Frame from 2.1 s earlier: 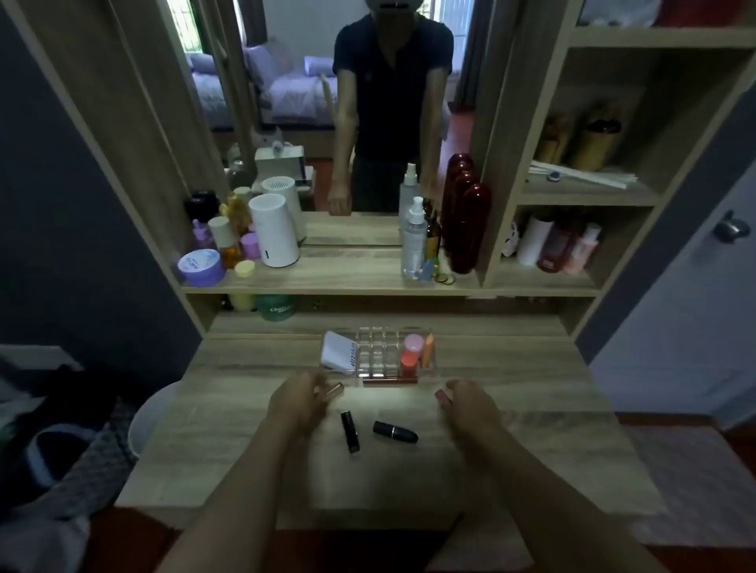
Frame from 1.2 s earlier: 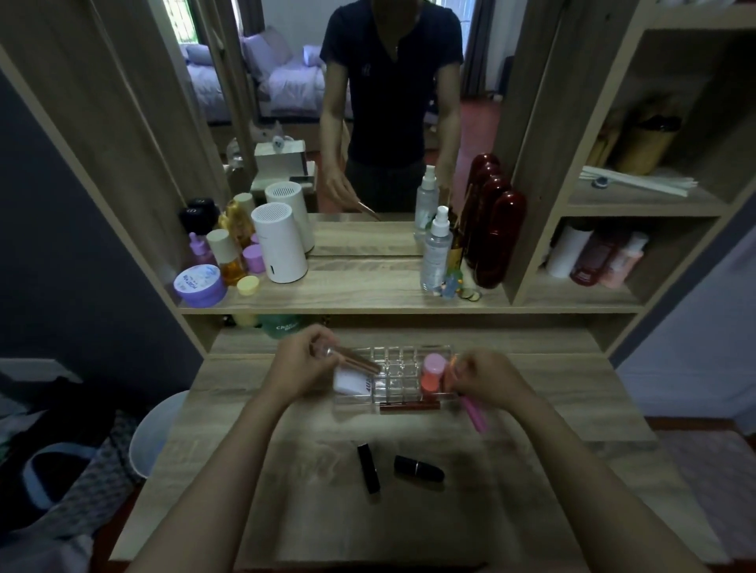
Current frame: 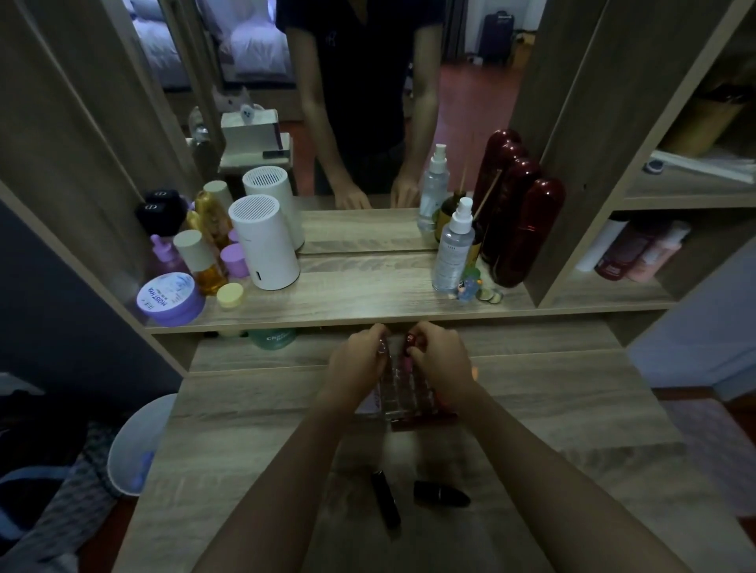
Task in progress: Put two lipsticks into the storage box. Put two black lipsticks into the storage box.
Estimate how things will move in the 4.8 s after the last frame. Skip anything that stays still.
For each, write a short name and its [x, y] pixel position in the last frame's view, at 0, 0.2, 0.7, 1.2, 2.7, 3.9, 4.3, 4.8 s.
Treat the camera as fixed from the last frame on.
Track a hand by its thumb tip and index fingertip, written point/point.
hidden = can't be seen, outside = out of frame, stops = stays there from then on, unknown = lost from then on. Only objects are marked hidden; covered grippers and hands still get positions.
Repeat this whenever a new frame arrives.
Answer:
slim dark red lip gloss: [422, 422] [422, 422] [422, 422] [417, 426] [424, 360] stops
square black lipstick: [385, 500] [385, 500] [385, 500] [386, 499] [371, 369] [384, 376] [384, 381] [386, 384]
rounded black lipstick: [442, 494] [442, 494] [442, 494] [442, 494] [442, 494] [442, 494] [438, 495] [435, 439]
left hand: [385, 347]/[387, 333] [388, 352]/[388, 340] [388, 355]/[386, 334] [380, 459]/[399, 453] [369, 376]/[366, 362] [389, 386]/[391, 369] stops
right hand: [412, 349]/[409, 340] [411, 354]/[410, 344] [425, 359]/[426, 351] [446, 433]/[441, 424] [443, 351]/[432, 346] [417, 398]/[420, 394] [438, 498]/[436, 475] [440, 438]/[434, 427]

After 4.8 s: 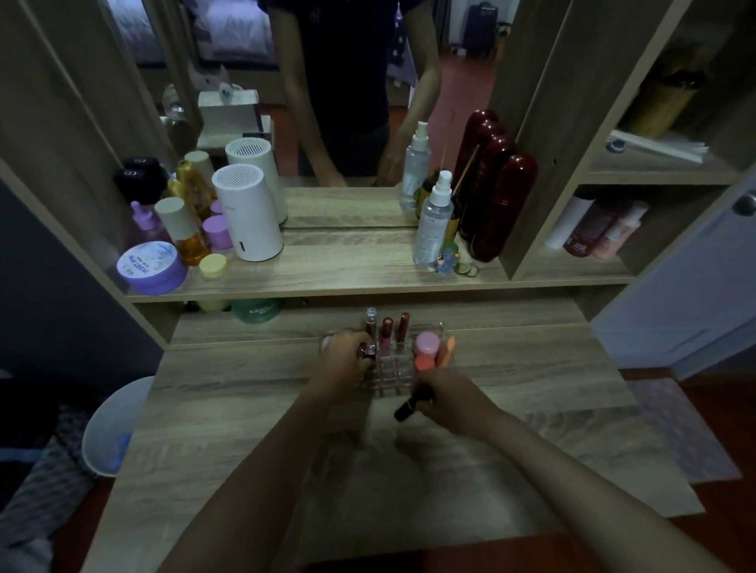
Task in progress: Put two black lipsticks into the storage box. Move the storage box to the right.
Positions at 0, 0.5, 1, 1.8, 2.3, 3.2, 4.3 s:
slim dark red lip gloss: [403, 327] [403, 327] [403, 327] [405, 322] [405, 327] [405, 327] [541, 333]
rounded black lipstick: [413, 403] [393, 337] [386, 345] stops
left hand: [371, 358]/[373, 345] [371, 359]/[369, 343] [368, 358]/[369, 344] [375, 326]/[373, 310] [373, 322]/[372, 307] [355, 330]/[351, 310] [317, 362]/[319, 352]
right hand: [418, 400]/[413, 392] [402, 339]/[394, 329] [396, 343]/[389, 336] [403, 321]/[403, 310] [410, 316]/[408, 311] [406, 320]/[406, 305] [452, 364]/[453, 380]

